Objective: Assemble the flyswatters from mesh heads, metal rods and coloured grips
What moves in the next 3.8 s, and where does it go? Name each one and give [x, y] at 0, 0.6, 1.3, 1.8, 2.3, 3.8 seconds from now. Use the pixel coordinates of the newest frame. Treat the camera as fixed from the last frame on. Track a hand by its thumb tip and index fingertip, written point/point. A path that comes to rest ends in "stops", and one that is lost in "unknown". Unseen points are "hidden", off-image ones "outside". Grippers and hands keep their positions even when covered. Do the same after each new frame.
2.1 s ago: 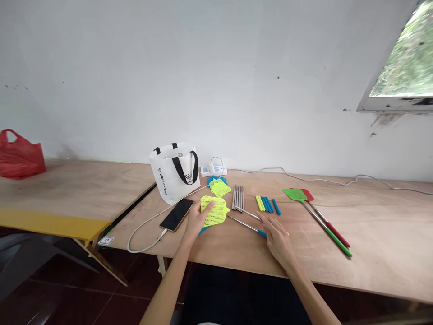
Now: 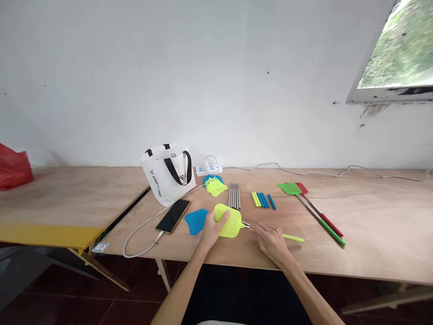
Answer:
yellow mesh flyswatter head: [228, 220] [223, 218] [226, 209] [230, 213] [233, 211] [233, 211]
blue mesh flyswatter head: [196, 221] [196, 221] [202, 217] [204, 224] [194, 224] [217, 214]
metal rod with blue grip: [249, 227] [249, 227] [249, 227] [249, 227] [243, 228] [264, 229]
left hand: [231, 214]/[228, 217] [223, 208]/[221, 212] [208, 225]/[204, 212] [206, 228]/[200, 213] [197, 220]/[195, 208] [219, 203]/[219, 206]
right hand: [254, 228]/[250, 232] [250, 228]/[245, 223] [260, 225]/[251, 221] [254, 226]/[252, 228] [251, 228]/[250, 230] [256, 227]/[248, 217]

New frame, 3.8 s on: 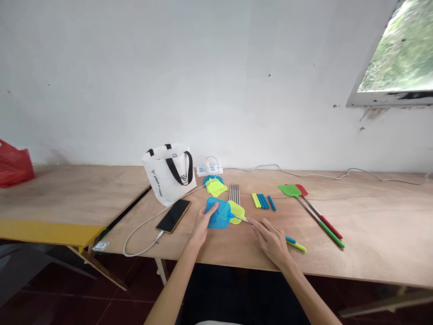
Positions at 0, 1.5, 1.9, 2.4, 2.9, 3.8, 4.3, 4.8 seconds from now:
blue mesh flyswatter head: [219, 214] [230, 218] [230, 221] [209, 204] [207, 195] [208, 195] [208, 193] [209, 197]
metal rod with blue grip: [264, 229] [277, 237] [274, 236] [253, 223] [247, 226] [246, 229] [250, 228] [254, 225]
left hand: [219, 204]/[219, 206] [232, 212]/[228, 219] [234, 220]/[229, 225] [204, 199]/[207, 198] [231, 209]/[239, 212] [228, 207]/[235, 212] [231, 208]/[237, 213] [238, 213]/[244, 212]
right hand: [256, 227]/[248, 217] [254, 229]/[247, 226] [251, 230]/[246, 226] [253, 225]/[253, 223] [248, 229]/[242, 223] [245, 230]/[241, 233] [246, 228]/[240, 229] [253, 226]/[246, 223]

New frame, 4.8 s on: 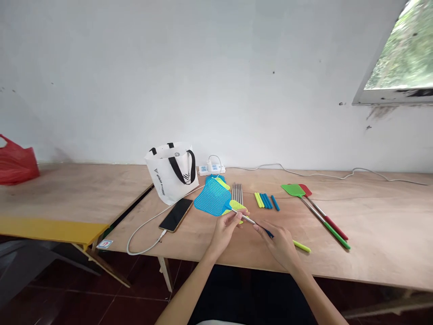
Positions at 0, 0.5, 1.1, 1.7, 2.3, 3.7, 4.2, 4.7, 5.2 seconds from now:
yellow mesh flyswatter head: [237, 209] [237, 209] [237, 209] [237, 209] [230, 224] [221, 214] stops
blue mesh flyswatter head: [213, 197] [227, 207] [233, 214] [235, 218] [221, 235] [220, 227] [218, 231] stops
metal rod with yellow grip: [279, 235] [279, 235] [279, 235] [279, 235] [270, 232] [254, 218] stops
metal rod with blue grip: [258, 226] [272, 233] [277, 239] [278, 239] [269, 234] [258, 225] stops
left hand: [242, 213]/[248, 212] [244, 214]/[248, 212] [235, 216]/[233, 214] [218, 222]/[226, 207] [221, 213]/[220, 208] [223, 219]/[219, 208] [206, 213]/[210, 206] stops
right hand: [257, 226]/[250, 223] [256, 227]/[251, 220] [259, 228]/[253, 225] [259, 230]/[252, 224] [249, 234]/[240, 230] [275, 228]/[266, 213] [284, 226]/[274, 213] stops

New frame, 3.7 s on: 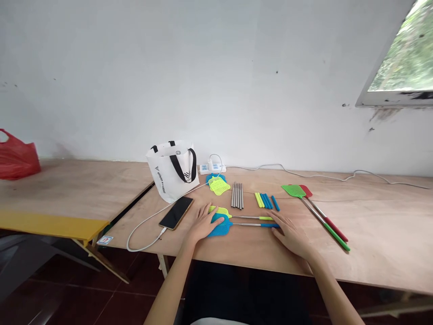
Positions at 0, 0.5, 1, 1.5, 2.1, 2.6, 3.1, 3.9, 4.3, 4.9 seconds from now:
left hand: [222, 218]/[218, 207] [205, 211]/[210, 205] stops
right hand: [275, 228]/[266, 213] [283, 226]/[274, 213] stops

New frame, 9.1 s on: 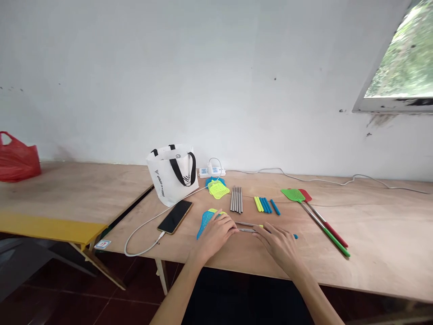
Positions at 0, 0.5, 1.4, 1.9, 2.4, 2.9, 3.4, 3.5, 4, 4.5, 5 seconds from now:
blue mesh flyswatter head: [207, 223] [192, 217] [212, 227] [194, 219] [211, 227] [193, 219] [195, 223] [196, 225] [197, 227] [198, 227] [203, 233]
metal rod with blue grip: [260, 232] [269, 221] [265, 235] [283, 226] [262, 235] [259, 224] [272, 224] [273, 224] [274, 227] stops
left hand: [239, 229]/[238, 234] [218, 216]/[219, 225] [243, 232]/[240, 237] [220, 220]/[218, 228] [243, 233]/[241, 239] [225, 224]/[224, 231] [222, 221]/[223, 228] [223, 222]/[224, 229] [225, 231]/[227, 230] [227, 234]/[229, 229] [220, 227]/[218, 228]
right hand: [257, 233]/[252, 228] [292, 225]/[283, 225] [267, 234]/[263, 234] [308, 227]/[306, 218] [262, 233]/[258, 235] [267, 226]/[266, 230] [296, 226]/[293, 225] [296, 227]/[292, 226] [296, 227]/[292, 228] [294, 230]/[292, 231] [298, 228]/[295, 228]

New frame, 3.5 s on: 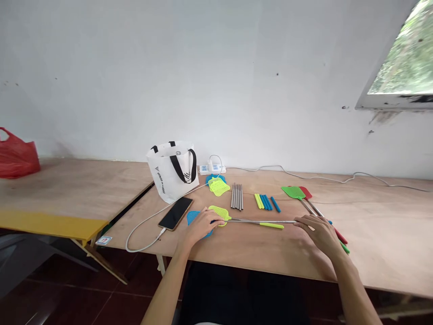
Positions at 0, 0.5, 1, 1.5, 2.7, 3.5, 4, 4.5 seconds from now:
blue mesh flyswatter head: [197, 222] [198, 224] [199, 224] [204, 230] [209, 219] [206, 219] [208, 221] [206, 229]
metal rod with blue grip: [273, 221] [275, 224] [276, 226] [277, 224] [257, 229] [259, 229] [255, 232] [248, 236]
left hand: [224, 219]/[225, 226] [226, 228]/[227, 227] [228, 231]/[230, 226] [221, 224]/[218, 225] [235, 226]/[235, 231] [236, 227]/[235, 231] [236, 229]/[239, 232] [232, 237]/[235, 232]
right hand: [296, 224]/[293, 223] [297, 224]/[293, 225] [295, 227]/[293, 228] [298, 225]/[295, 225] [256, 228]/[254, 231] [257, 229]/[256, 233] [252, 232]/[248, 232] [249, 231]/[244, 224]

